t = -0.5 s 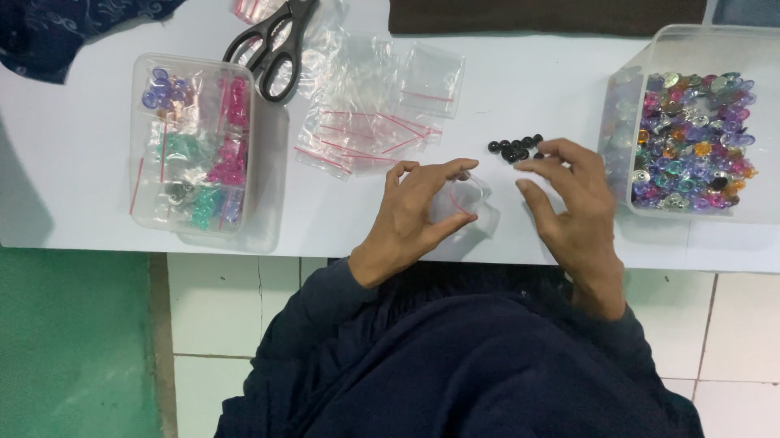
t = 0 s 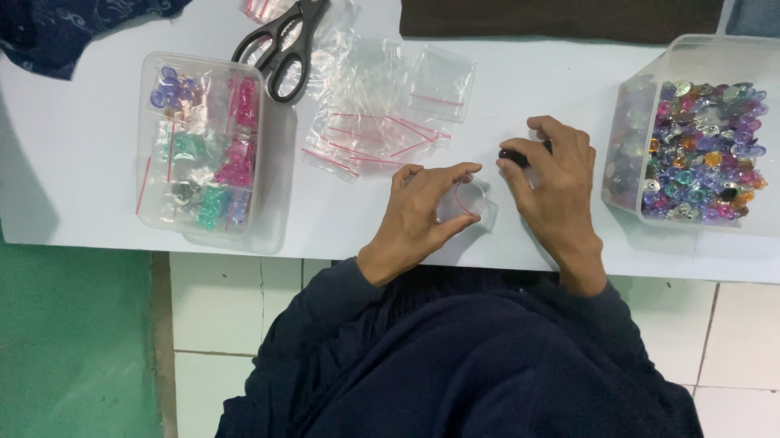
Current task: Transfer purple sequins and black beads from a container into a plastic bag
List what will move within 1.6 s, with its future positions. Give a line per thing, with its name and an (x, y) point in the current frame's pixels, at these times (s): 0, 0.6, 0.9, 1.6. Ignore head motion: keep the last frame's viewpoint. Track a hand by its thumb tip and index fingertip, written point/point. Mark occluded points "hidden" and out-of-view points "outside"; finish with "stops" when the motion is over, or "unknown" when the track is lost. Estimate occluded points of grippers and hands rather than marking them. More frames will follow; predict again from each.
black bead: (505, 155) (514, 153) (511, 157) (452, 215)
right hand: (503, 156)/(509, 149) (516, 152)/(523, 146) (507, 157)/(518, 152) (519, 169)/(526, 158)

